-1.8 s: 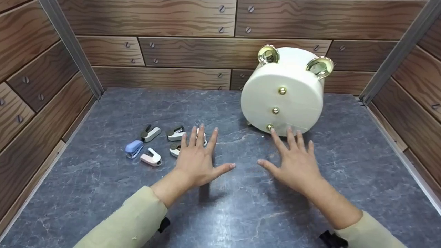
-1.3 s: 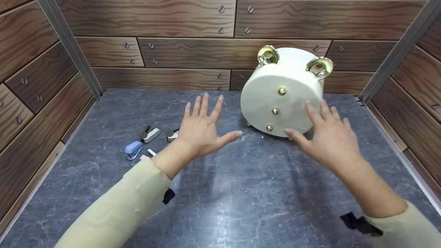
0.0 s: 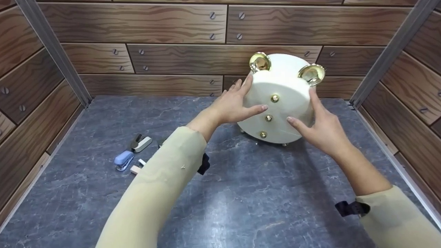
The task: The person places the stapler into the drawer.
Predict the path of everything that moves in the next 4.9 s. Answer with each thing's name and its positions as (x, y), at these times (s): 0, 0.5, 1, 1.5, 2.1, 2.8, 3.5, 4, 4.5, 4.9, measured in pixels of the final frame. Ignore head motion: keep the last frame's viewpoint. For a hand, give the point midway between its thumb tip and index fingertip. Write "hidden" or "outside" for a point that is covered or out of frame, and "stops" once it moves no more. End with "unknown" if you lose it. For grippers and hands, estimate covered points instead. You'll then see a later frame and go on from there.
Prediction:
cream round organizer with gold ears: (277, 99) (276, 99) (262, 100) (249, 104) stops
cream arched drawer with gold knob: (276, 94) (275, 95) (263, 98) (251, 103) stops
left hand: (263, 95) (262, 98) (248, 105) (236, 110) (233, 111) (238, 111) (256, 119) (257, 117) (257, 113) (258, 112)
right hand: (304, 107) (303, 106) (290, 105) (277, 107) (277, 110) (282, 85) (278, 81) stops

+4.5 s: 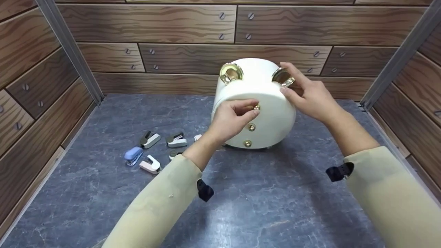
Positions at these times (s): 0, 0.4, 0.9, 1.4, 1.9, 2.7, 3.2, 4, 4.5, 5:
cream arched drawer with gold knob: (256, 103) (257, 104) (256, 104) (256, 110) (258, 118) (258, 127) stops
left hand: (265, 111) (265, 111) (265, 112) (266, 118) (267, 129) (269, 141) (270, 144) (270, 148) (235, 141) (179, 130)

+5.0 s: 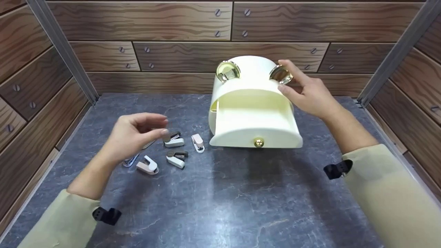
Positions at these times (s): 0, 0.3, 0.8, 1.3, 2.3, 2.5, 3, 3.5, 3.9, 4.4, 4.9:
blue mini stapler: (130, 161) (130, 161) (130, 161) (130, 157) (130, 149) (134, 140) (188, 114) (254, 106) (279, 115) (288, 123) (292, 125)
left hand: (175, 130) (152, 134) (136, 148) (138, 154) (135, 147) (139, 139) (188, 115) (253, 102) (282, 110) (290, 121) (294, 125)

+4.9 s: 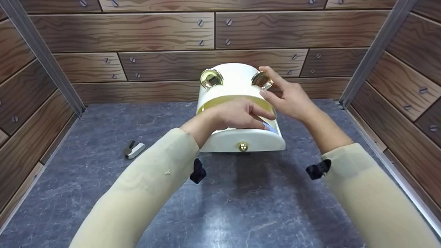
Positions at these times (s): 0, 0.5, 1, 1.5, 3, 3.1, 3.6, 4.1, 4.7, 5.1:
left hand: (277, 128) (280, 125) (245, 95) (182, 100) (144, 172) (144, 173) (145, 172) (145, 173) (145, 169) (147, 169)

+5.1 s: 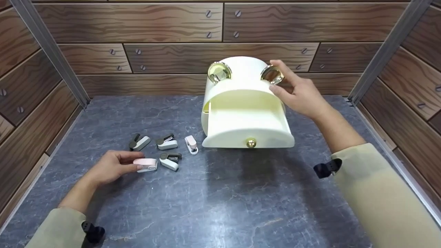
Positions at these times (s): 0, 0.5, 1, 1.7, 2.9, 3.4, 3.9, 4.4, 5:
pink and white mini stapler: (145, 165) (144, 164) (143, 148) (186, 120) (247, 122) hidden hidden hidden hidden
left hand: (152, 163) (152, 161) (149, 147) (191, 118) (254, 122) (259, 123) (260, 120) (204, 100) (150, 122)

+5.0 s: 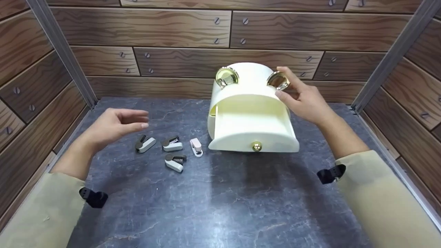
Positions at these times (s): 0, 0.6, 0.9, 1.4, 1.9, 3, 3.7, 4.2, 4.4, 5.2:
brown and white mini stapler: (145, 144) (145, 144) (148, 143) (148, 143) (148, 142) (159, 129) (222, 121) (230, 121) (231, 122) (229, 126)
left hand: (158, 124) (149, 136) (151, 139) (154, 142) (157, 143) (166, 129) (224, 119) (236, 119) (237, 122) (240, 131)

